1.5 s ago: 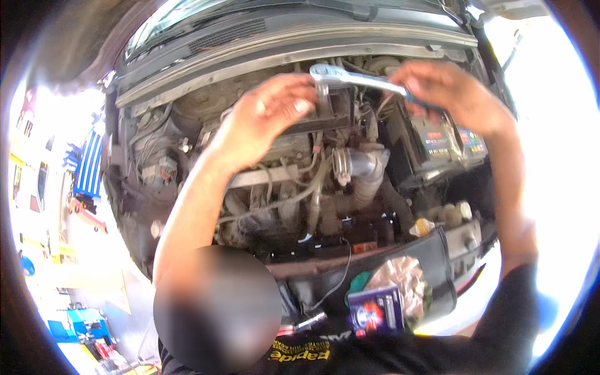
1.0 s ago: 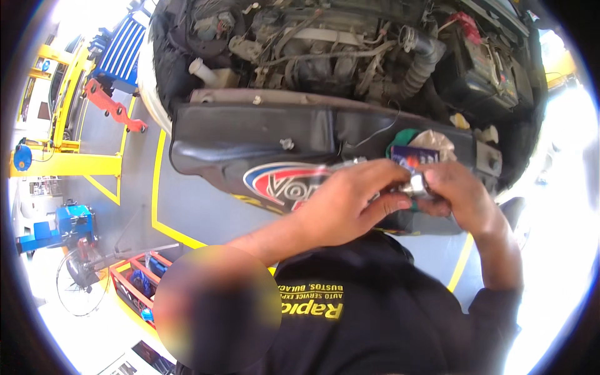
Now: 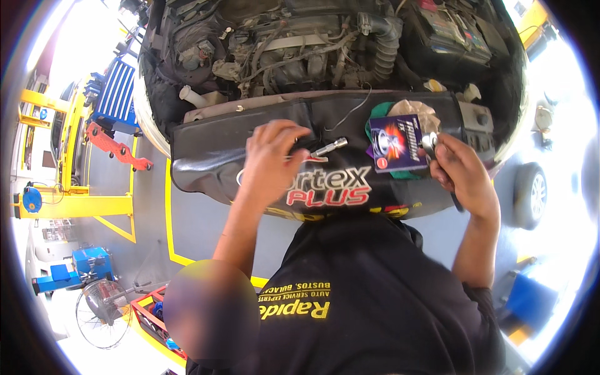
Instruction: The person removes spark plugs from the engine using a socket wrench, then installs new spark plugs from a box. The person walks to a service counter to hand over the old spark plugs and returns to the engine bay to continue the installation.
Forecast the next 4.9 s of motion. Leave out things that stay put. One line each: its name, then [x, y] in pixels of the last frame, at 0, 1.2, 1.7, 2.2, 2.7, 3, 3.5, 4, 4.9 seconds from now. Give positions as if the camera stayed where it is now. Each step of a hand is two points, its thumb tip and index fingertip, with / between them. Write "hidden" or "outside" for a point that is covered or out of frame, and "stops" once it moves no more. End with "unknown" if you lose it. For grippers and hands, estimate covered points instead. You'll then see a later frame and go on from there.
ratchet wrench with blue handle: [441, 164] [359, 121] [379, 60] outside outside outside outside outside outside
short chrome extension bar with socket: [326, 148] [340, 104] [366, 34] outside outside outside outside outside outside
left hand: [304, 155]/[304, 132] [333, 93]/[345, 99] [352, 19]/[367, 24] outside outside outside outside outside outside
right hand: [439, 149]/[429, 150] [387, 111]/[386, 98] [401, 41]/[398, 24] outside outside outside outside outside outside

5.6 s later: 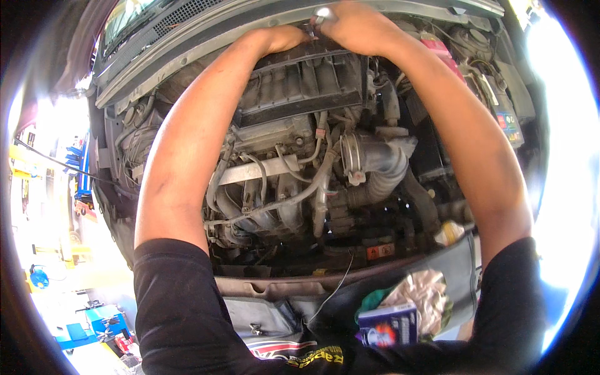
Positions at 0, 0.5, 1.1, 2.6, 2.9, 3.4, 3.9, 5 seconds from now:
ratchet wrench with blue handle: [327, 15] [330, 317] [323, 329] [362, 311] stops
short chrome extension bar with socket: [310, 34] [313, 29] [319, 28] [323, 33] [319, 27] stops
left hand: [313, 41]/[308, 41] [317, 39]/[309, 44] [325, 37]/[317, 41] [311, 37]/[309, 44] [310, 40]/[310, 44] [318, 34]/[309, 39] [310, 36]/[305, 41] [310, 39]/[309, 43]
right hand: [318, 24]/[324, 16] [358, 326]/[320, 313] [337, 325]/[327, 309] [319, 27]/[326, 28] [317, 30]/[320, 32] [312, 29]/[313, 31] [312, 25]/[319, 30] [312, 29]/[318, 29]

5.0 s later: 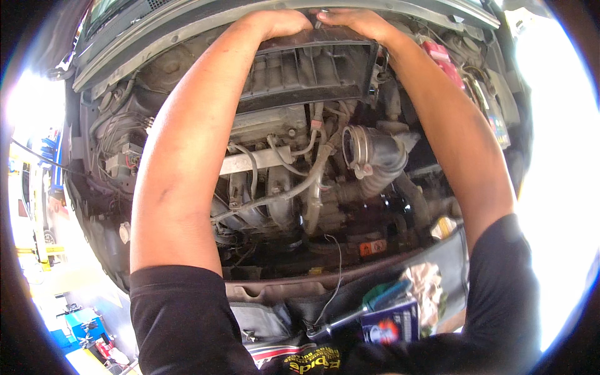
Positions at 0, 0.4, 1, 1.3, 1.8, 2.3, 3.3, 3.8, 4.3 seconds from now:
ratchet wrench with blue handle: [364, 308] [364, 308] [364, 308] [364, 308] [364, 308] [364, 308] [364, 308] [364, 308] [363, 323]
short chrome extension bar with socket: [319, 22] [320, 22] [317, 17] [312, 18] [304, 21] [319, 20] [315, 22] [312, 22] hidden
left hand: [310, 30]/[306, 34] [314, 30]/[309, 34] [316, 30]/[313, 29] [315, 26]/[309, 31] [302, 22]/[296, 32] [322, 19]/[311, 23] [319, 12]/[304, 16] [319, 19]/[297, 20] [324, 32]/[313, 31]
right hand: [315, 19]/[317, 21] [317, 18]/[320, 20] [315, 15]/[322, 21] [315, 16]/[320, 22] [309, 22]/[308, 25] [316, 22]/[308, 21] [331, 24]/[328, 26] [428, 353]/[417, 333] [365, 347]/[361, 332]

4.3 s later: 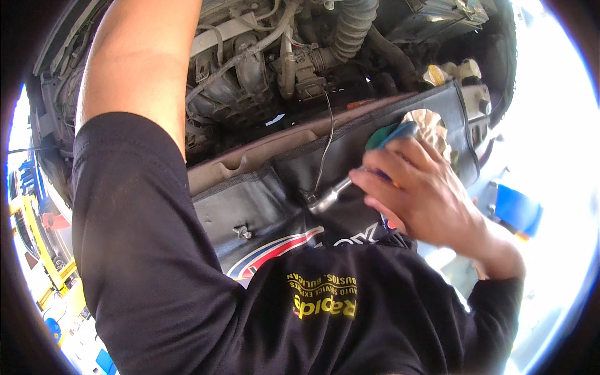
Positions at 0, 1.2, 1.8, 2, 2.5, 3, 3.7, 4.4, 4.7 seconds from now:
ratchet wrench with blue handle: [366, 171] outside outside outside [468, 129] [495, 180] [492, 215] [529, 204] [537, 203]
short chrome extension bar with socket: hidden outside outside outside outside outside [504, 228] hidden hidden
right hand: [376, 205]/[367, 183] outside unknown

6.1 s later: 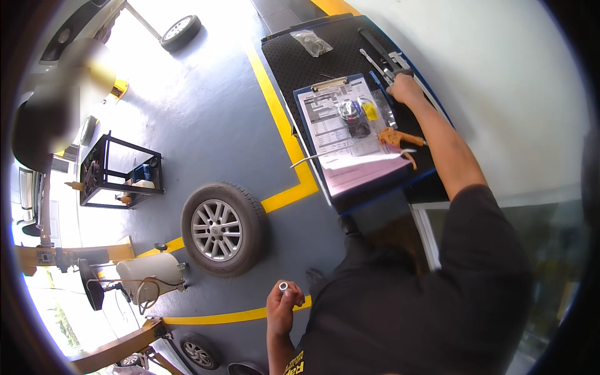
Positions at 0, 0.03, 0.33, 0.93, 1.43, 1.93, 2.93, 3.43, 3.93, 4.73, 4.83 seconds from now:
ratchet wrench with blue handle: [403, 75] [401, 74] [412, 80] outside outside outside hidden hidden hidden hidden hidden
short chrome extension bar with socket: [283, 287] [283, 286] [266, 317] outside outside outside hidden hidden hidden hidden hidden
long chrome extension bar: [377, 66] [375, 66] [364, 60] outside outside outside hidden hidden hidden hidden hidden
left hand: [291, 286]/[291, 294] [294, 286]/[293, 294] [283, 310]/[286, 317] outside outside outside unknown
right hand: [385, 86]/[396, 84] [384, 86]/[395, 84] [405, 84]/[404, 91] outside outside outside unknown

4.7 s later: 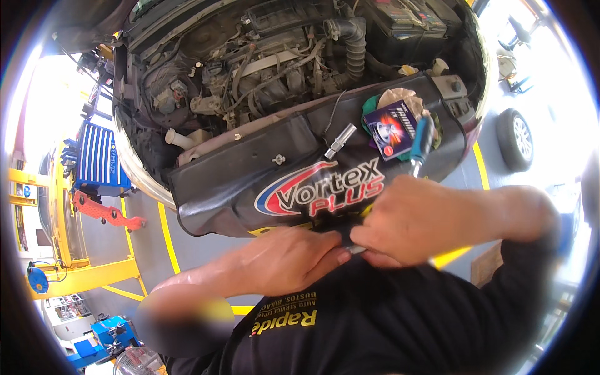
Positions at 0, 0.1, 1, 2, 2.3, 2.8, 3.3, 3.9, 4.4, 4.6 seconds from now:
ratchet wrench with blue handle: [418, 161] [414, 163] [364, 119] outside outside outside outside outside outside outside
short chrome extension bar with socket: [351, 249] [343, 258] [315, 158] stops
long chrome extension bar: hidden hidden [364, 159] [367, 59] outside outside outside stops
left hand: [343, 263]/[325, 255] [334, 270]/[315, 262] [300, 160]/[306, 144] [352, 50]/[354, 81] outside outside outside stops
right hand: [373, 255]/[384, 237] [369, 263]/[382, 245] [347, 138]/[367, 124] [398, 36]/[422, 34] outside outside outside outside outside outside

